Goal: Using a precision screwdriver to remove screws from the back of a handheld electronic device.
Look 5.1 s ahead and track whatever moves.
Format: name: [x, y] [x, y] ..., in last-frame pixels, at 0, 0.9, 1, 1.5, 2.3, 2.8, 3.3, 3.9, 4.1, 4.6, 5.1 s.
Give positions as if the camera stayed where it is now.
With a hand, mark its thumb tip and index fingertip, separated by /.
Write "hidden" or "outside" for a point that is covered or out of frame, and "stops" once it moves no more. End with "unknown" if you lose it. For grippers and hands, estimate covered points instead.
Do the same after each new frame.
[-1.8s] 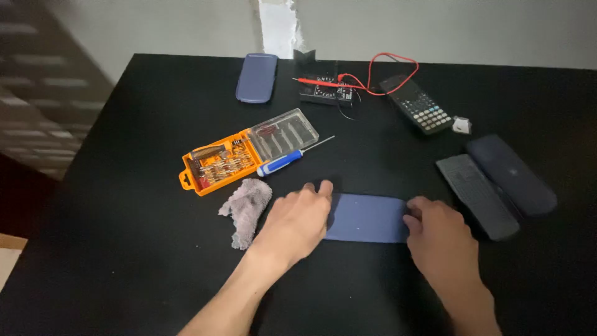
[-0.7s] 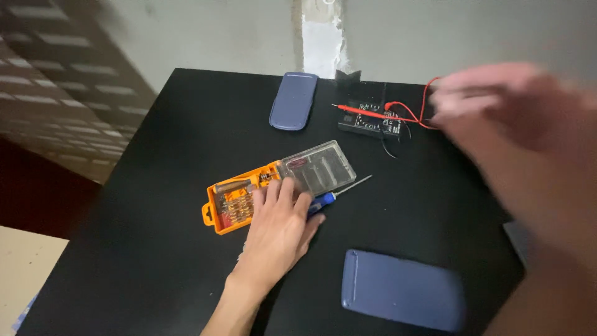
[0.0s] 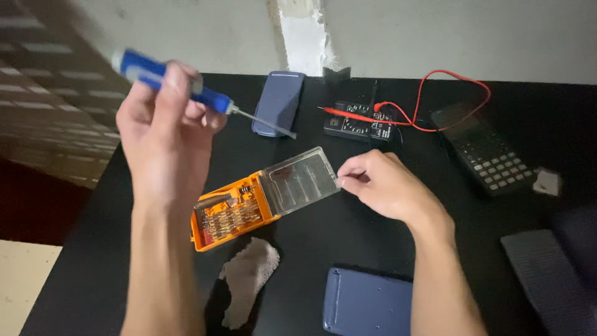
blue and gray screwdriver: [210, 98] [313, 136] [313, 136] [309, 131] [274, 124] [270, 122] [270, 121] [268, 117] stops
left hand: [178, 76]/[195, 84] [331, 132]/[301, 144] [332, 133]/[297, 145] [327, 131]/[297, 142] [263, 92]/[271, 111] [260, 92]/[265, 111] [259, 91]/[264, 111] [257, 90]/[266, 106] [253, 87]/[262, 104] stops
right hand: [343, 183]/[337, 186] [337, 184]/[334, 191] [337, 184]/[334, 191] [337, 184]/[335, 193] [332, 205]/[321, 185] [330, 193]/[323, 191] [326, 191]/[325, 190] [328, 185]/[323, 184] [331, 176]/[325, 177] [331, 175]/[327, 175] [332, 186]/[331, 169]

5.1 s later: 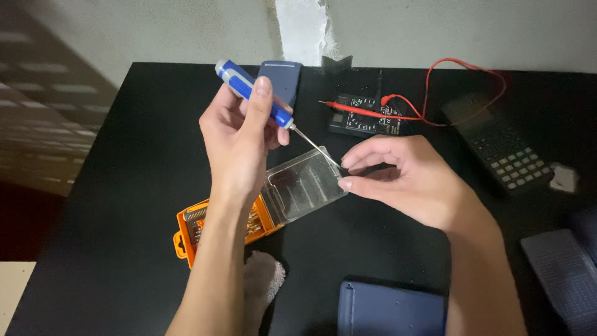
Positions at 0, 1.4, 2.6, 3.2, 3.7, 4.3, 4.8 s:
blue and gray screwdriver: [278, 113] [317, 102] [379, 151] [385, 158] [383, 169] [379, 164] [387, 171]
blue calculator with screwed back cover: [396, 313] [403, 248] [397, 247] [397, 247] [398, 245] [402, 248] [410, 252]
left hand: [264, 83]/[271, 102] [324, 79]/[315, 94] [405, 154]/[363, 160] [406, 163]/[367, 163] [397, 180]/[379, 181] [389, 176]/[406, 154] [393, 184]/[389, 181]
right hand: [343, 188]/[342, 170] [385, 275]/[374, 207] [382, 274]/[376, 208] [381, 273]/[376, 209] [382, 273]/[377, 208] [380, 275]/[381, 195] [431, 169]/[408, 117]

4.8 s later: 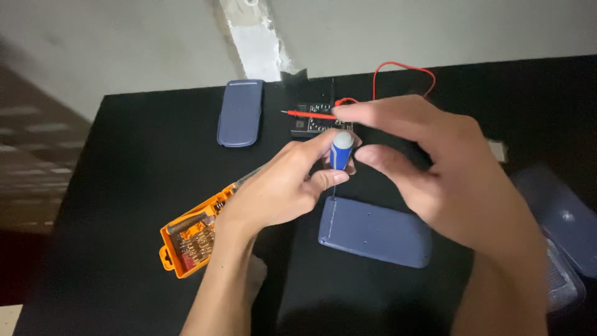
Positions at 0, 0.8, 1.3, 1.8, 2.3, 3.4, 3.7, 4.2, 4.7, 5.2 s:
left hand: [345, 173]/[341, 171] [352, 176]/[345, 152] [345, 176]/[361, 141] [351, 177]/[322, 166] [355, 179]/[328, 169] [306, 185]/[320, 139] [335, 183]/[318, 163] [341, 175]/[330, 168] [353, 185]/[335, 160] [346, 174]/[340, 166]
right hand: [361, 153]/[338, 115] [346, 150]/[318, 148] [357, 144]/[319, 144] [340, 159]/[332, 157] [352, 147]/[325, 148] [343, 152]/[330, 148] [338, 156]/[336, 144] [344, 157]/[329, 132] [345, 151]/[336, 145] [357, 143]/[328, 151]

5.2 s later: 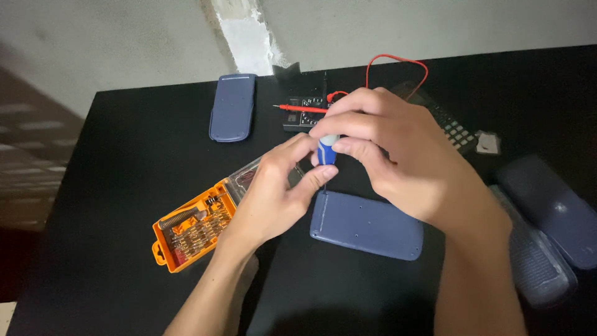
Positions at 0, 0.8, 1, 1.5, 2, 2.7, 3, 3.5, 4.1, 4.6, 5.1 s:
left hand: [335, 167]/[329, 159] [339, 173]/[331, 157] [342, 173]/[316, 163] [335, 169]/[331, 153] [332, 168]/[328, 155] [329, 166]/[330, 155] [339, 172]/[335, 135] [328, 165]/[328, 160] [339, 168]/[327, 156] [337, 171]/[333, 144] [333, 163]/[330, 150]
right hand: [344, 135]/[315, 144] [352, 135]/[319, 146] [336, 144]/[322, 143] [357, 131]/[318, 137] [358, 133]/[315, 126] [349, 134]/[316, 121] [340, 141]/[320, 138] [352, 135]/[320, 124] [337, 143]/[329, 132] [354, 132]/[316, 135] [341, 140]/[319, 123]

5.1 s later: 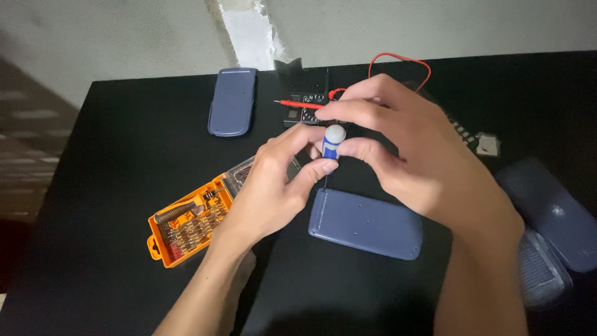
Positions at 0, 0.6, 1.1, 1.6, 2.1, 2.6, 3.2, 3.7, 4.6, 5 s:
left hand: [335, 160]/[333, 147] [341, 166]/[327, 153] [340, 166]/[339, 141] [338, 162]/[336, 143] [345, 168]/[334, 144] [342, 167]/[325, 153] [344, 164]/[328, 155] [339, 162]/[326, 158] [343, 158]/[321, 137] [338, 156]/[325, 141]
right hand: [345, 137]/[323, 119] [341, 142]/[325, 136] [359, 135]/[317, 137] [337, 156]/[325, 121] [343, 145]/[336, 146] [338, 168]/[340, 131] [338, 202]/[340, 193] [339, 203]/[342, 192] [322, 179]/[317, 165] [325, 181]/[315, 164]

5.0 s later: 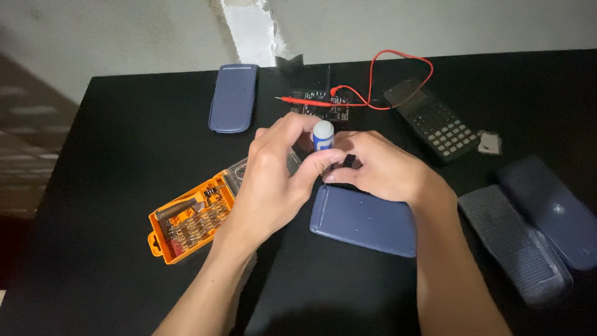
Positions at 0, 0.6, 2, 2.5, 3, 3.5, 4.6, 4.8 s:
blue and gray screwdriver: [323, 147] [326, 151] [327, 149] [331, 152] [332, 150] [330, 149] [334, 149] [334, 151]
left hand: [339, 154]/[326, 138] [335, 154]/[332, 144] [337, 152]/[335, 136] [333, 154]/[339, 145] [342, 159]/[341, 123] [340, 147]/[335, 135] [341, 143]/[337, 135] [345, 149]/[340, 140]
right hand: [326, 179]/[316, 162] [327, 180]/[324, 171] [330, 180]/[321, 168] [330, 180]/[324, 176] [327, 177]/[316, 162] [332, 181]/[331, 177] [339, 212]/[331, 187] [340, 213]/[331, 185]

